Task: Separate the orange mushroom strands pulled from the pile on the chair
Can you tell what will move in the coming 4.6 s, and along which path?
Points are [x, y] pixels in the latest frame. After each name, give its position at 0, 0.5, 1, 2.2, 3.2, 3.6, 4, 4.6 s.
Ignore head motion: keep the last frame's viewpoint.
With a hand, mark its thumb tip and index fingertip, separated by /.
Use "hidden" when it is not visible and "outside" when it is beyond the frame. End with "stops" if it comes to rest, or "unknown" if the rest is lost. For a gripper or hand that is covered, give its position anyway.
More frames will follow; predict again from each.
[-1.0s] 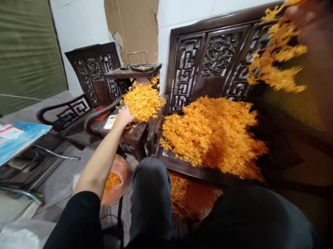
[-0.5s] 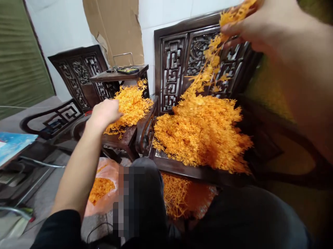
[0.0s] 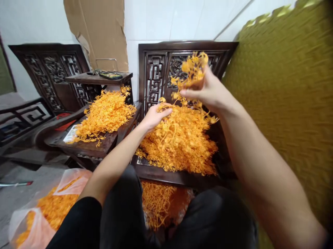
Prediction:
orange branched mushroom strand: [188, 86] [158, 186] [179, 216] [167, 214] [165, 213] [165, 215] [161, 211] [170, 202]
left hand: [173, 110]/[173, 108] [135, 166]/[136, 157] [145, 221]/[144, 200] [165, 176]/[164, 179] [168, 181]/[165, 186] [165, 180]/[167, 180] [162, 182]/[166, 170] [167, 183]/[166, 187]
right hand: [180, 103]/[187, 73] [186, 144]/[187, 141] [190, 181]/[190, 181] unknown

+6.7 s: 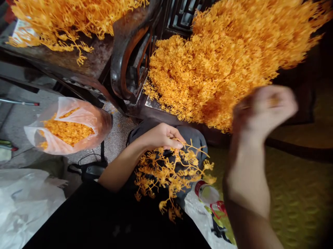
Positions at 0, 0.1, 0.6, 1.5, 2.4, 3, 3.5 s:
orange branched mushroom strand: [171, 173] [171, 169] [172, 164] [162, 162] [163, 165] [167, 165] [168, 160]
handful of small orange mushroom tips: hidden [283, 96] [248, 143] [179, 127] [191, 127] [201, 127] [232, 140]
left hand: [185, 144]/[185, 142] [185, 139]/[185, 137] [182, 122]/[177, 120] [163, 114]/[158, 114] [167, 118]/[164, 117] [181, 138]/[177, 137] [179, 128]/[173, 127]

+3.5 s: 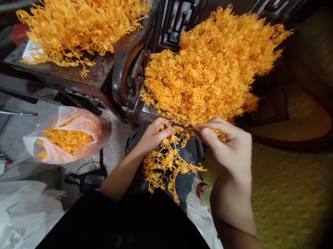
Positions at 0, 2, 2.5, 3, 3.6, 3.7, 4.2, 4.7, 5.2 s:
orange branched mushroom strand: [166, 160] [161, 158] [161, 158] [161, 158] [157, 165] [158, 166] [159, 164] [164, 164] [164, 166]
handful of small orange mushroom tips: [220, 136] [251, 160] hidden hidden hidden [211, 118] [244, 116] [216, 136] [215, 139]
left hand: [174, 129]/[169, 129] [122, 137]/[122, 142] [146, 132]/[145, 134] [149, 120]/[150, 120] [179, 123]/[175, 127] [183, 127]/[178, 132] [181, 119]/[179, 125] [176, 109]/[177, 117] [175, 109]/[175, 118]
right hand: [199, 129]/[196, 126] [270, 149]/[271, 133] [175, 119]/[174, 114] [174, 121]/[172, 120] [219, 104]/[218, 107] [206, 111]/[204, 104] [237, 103]/[240, 113] [205, 126]/[201, 133] [198, 129]/[197, 134]

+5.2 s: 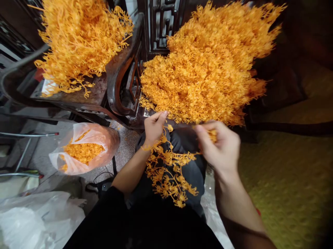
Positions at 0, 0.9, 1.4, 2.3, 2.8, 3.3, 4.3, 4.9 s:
orange branched mushroom strand: [168, 168] [169, 165] [164, 166] [167, 171] [164, 174] [167, 170] stops
handful of small orange mushroom tips: [212, 136] [208, 148] [238, 146] [260, 122] [234, 121] [217, 120] [192, 139] [196, 137]
left hand: [170, 112]/[172, 119] [175, 111]/[178, 115] [162, 135]/[162, 117] [173, 136]/[168, 118] [160, 118]/[164, 116] [173, 140]/[173, 141] [171, 141]/[166, 142] [173, 143]/[163, 142]
right hand: [194, 128]/[195, 133] [195, 145]/[190, 138] [207, 134]/[200, 141] [256, 108]/[246, 119] [163, 141]/[161, 131] [220, 113]/[218, 118] [178, 135]/[177, 137] [183, 134]/[185, 137]

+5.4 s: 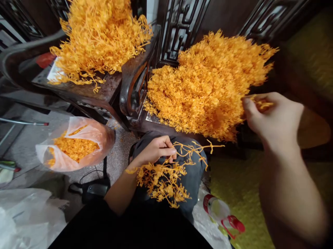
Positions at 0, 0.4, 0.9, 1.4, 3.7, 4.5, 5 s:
orange branched mushroom strand: [166, 176] [167, 175] [167, 173] [175, 170] hidden [183, 166] [178, 164]
left hand: [179, 152]/[170, 150] [184, 149]/[175, 148] [182, 147]/[176, 147] [187, 140]/[180, 139] [191, 168]/[181, 140] [185, 151]/[184, 161] [175, 157]/[171, 166]
right hand: [243, 101]/[247, 100] [187, 55]/[195, 54] [219, 46]/[226, 57] [257, 96]/[238, 97] unknown

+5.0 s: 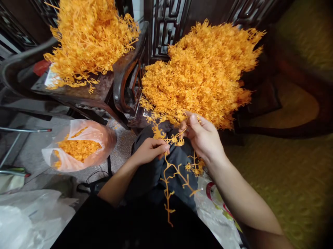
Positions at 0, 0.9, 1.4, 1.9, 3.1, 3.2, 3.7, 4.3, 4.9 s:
orange branched mushroom strand: [173, 152] [167, 153] [166, 153] [169, 137] [164, 147] [164, 148] [166, 143] [158, 163] [161, 148]
left hand: [170, 146]/[168, 155] [162, 147]/[158, 157] [159, 145]/[155, 156] [165, 133]/[164, 143] [157, 143]/[163, 133] [157, 142]/[163, 135] [164, 136]/[167, 142] [164, 151]/[161, 161] [163, 142]/[166, 147]
right hand: [189, 114]/[181, 115] [181, 129]/[176, 130] [206, 100]/[202, 106] [170, 128]/[177, 138] [206, 29]/[207, 38] [190, 43]/[211, 28] [173, 107]/[168, 108] [215, 60]/[209, 70] [196, 78]/[188, 69]

